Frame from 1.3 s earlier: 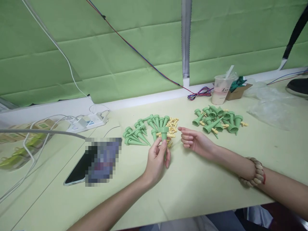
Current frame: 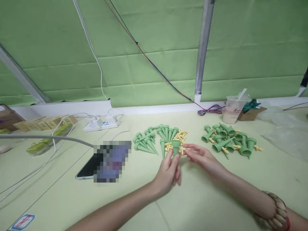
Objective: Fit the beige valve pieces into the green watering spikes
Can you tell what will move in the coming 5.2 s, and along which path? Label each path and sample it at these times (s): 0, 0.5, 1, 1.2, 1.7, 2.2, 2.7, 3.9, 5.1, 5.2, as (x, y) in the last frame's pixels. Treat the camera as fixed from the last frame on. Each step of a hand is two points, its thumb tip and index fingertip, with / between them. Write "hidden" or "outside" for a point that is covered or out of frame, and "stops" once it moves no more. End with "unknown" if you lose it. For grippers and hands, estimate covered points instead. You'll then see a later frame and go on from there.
green watering spike: (176, 150) (179, 154) (180, 157) (181, 158) (179, 153) (180, 157) (181, 157) (182, 157) (166, 147) (171, 146)
beige valve piece: (182, 149) (184, 156) (186, 156) (189, 158) (185, 154) (185, 157) (188, 157) (189, 157) (167, 146) (166, 145)
left hand: (180, 154)/(182, 154) (182, 159)/(188, 161) (190, 168)/(190, 162) (190, 167)/(190, 161) (184, 156)/(191, 161) (187, 163)/(189, 169) (187, 165)/(185, 158) (191, 167)/(190, 157) (170, 146)/(171, 152) (174, 150)/(175, 158)
right hand: (185, 151)/(181, 148) (187, 158)/(186, 161) (186, 152)/(192, 167) (185, 150)/(194, 164) (185, 156)/(187, 161) (186, 157)/(189, 169) (185, 151)/(190, 167) (187, 152)/(198, 170) (193, 142)/(190, 139) (192, 140)/(188, 135)

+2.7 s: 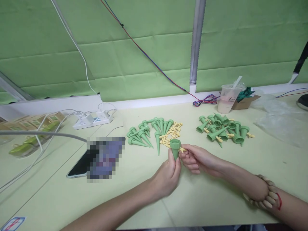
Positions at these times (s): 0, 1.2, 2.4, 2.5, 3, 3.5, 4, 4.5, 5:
green watering spike: (175, 150) (175, 149) (159, 140) (164, 140) (162, 139) (161, 142) (162, 140) (166, 140) (172, 145)
beige valve piece: (182, 150) (182, 149) (160, 139) (159, 139) (158, 139) (159, 138) (160, 138) (161, 138) (178, 145)
left hand: (180, 157)/(179, 150) (184, 159)/(184, 149) (164, 140)/(165, 146) (167, 143)/(168, 151) (165, 141)/(168, 146) (165, 139)/(166, 148) (167, 139)/(167, 146) (171, 141)/(169, 149) (176, 146)/(177, 151)
right hand: (178, 144)/(183, 159) (180, 144)/(191, 161) (187, 133)/(184, 131) (186, 132)/(182, 127) (177, 127)/(174, 125) (181, 135)/(181, 138) (182, 143)/(176, 134) (182, 141)/(178, 140) (182, 134)/(180, 138)

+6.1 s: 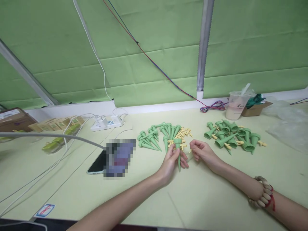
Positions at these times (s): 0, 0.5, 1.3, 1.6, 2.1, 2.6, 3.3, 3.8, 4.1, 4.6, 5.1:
green watering spike: (178, 148) (177, 148) (172, 145) (174, 146) (175, 144) (176, 144) (179, 144) (181, 147) (181, 149) (178, 146) (178, 145)
beige valve piece: (183, 145) (182, 144) (174, 142) (175, 143) (177, 143) (178, 144) hidden hidden hidden hidden hidden
beige valve piece: hidden hidden (183, 153) (186, 146) (191, 140) (194, 142) (191, 140) (190, 146) (190, 147) (195, 141) (194, 139)
left hand: (181, 147)/(180, 147) (179, 144)/(179, 150) (173, 141)/(176, 147) (175, 141)/(176, 149) (179, 142)/(179, 147) (180, 145)/(179, 147) (186, 150)/(179, 148) (187, 154)/(183, 149) (188, 155)/(179, 161) (182, 146)/(181, 153) (182, 145)/(181, 152)
right hand: (188, 143)/(191, 149) (188, 142)/(187, 145) (185, 155)/(180, 152) (187, 148)/(183, 145) (190, 141)/(189, 136) (191, 143)/(191, 140) (190, 140)/(187, 140) (187, 151)/(185, 147) (186, 151)/(184, 148) (190, 142)/(187, 138) (191, 141)/(190, 137)

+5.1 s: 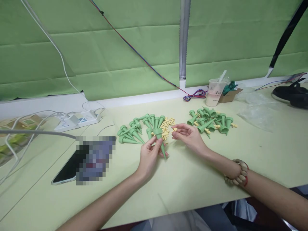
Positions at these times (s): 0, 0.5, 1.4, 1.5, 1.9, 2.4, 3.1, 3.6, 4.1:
beige valve piece: (175, 130) (173, 131) (170, 138) (172, 139) (169, 137) (168, 138) (169, 138) (171, 140) (171, 141)
left hand: (164, 138)/(164, 144) (162, 138)/(161, 146) (164, 142)/(160, 152) (166, 144)/(164, 153) (166, 142)/(158, 152) (167, 141)/(163, 149) (168, 142)/(158, 152) (168, 145)/(161, 155) (167, 143)/(165, 154)
right hand: (172, 133)/(172, 129) (173, 133)/(170, 129) (168, 139)/(170, 140) (170, 134)/(173, 148) (169, 136)/(170, 141) (168, 140)/(170, 141) (170, 134)/(177, 146) (170, 134)/(175, 148) (169, 143)/(174, 149)

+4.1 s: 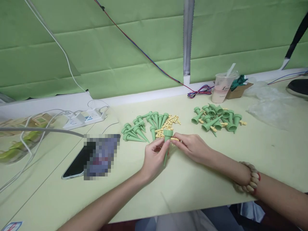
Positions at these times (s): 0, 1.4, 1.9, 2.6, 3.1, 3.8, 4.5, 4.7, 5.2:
green watering spike: (167, 139) (169, 138) (170, 139) (167, 136) (167, 136) (165, 134) (210, 102) (220, 99) (210, 113)
beige valve piece: (175, 139) (174, 143) (174, 144) (171, 140) (170, 139) (170, 137) (213, 111) (223, 104) hidden
left hand: (170, 141)/(169, 152) (170, 145)/(169, 155) (168, 145)/(172, 147) (166, 141)/(168, 144) (164, 141)/(167, 138) (167, 139)/(167, 142) (163, 138)/(164, 130) (164, 139)/(166, 134) (163, 139)/(167, 136)
right hand: (173, 141)/(178, 146) (175, 139)/(180, 153) (175, 137)/(179, 150) (172, 133)/(175, 147) (172, 129)/(177, 147) (172, 136)/(170, 136) (205, 103)/(209, 95) (215, 101)/(218, 92) (204, 111)/(204, 111)

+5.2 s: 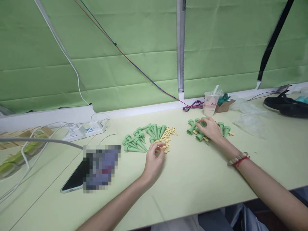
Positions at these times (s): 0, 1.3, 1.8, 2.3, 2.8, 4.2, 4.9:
green watering spike: (152, 141) (156, 144) (162, 150) (161, 146) (159, 146) (156, 151) (163, 153)
beige valve piece: hidden hidden hidden hidden (174, 141) (172, 138) (180, 132)
left hand: (163, 149)/(166, 146) (157, 143)/(152, 135) (165, 146)/(162, 141) (161, 142)/(163, 143) (160, 142)/(159, 149) (162, 144)/(164, 154) (166, 145)/(165, 147)
right hand: (198, 123)/(198, 123) (171, 153)/(166, 143) (171, 145)/(169, 143) (172, 142)/(167, 137) (173, 141)/(171, 137) (173, 140)/(170, 137) (180, 134)/(178, 132)

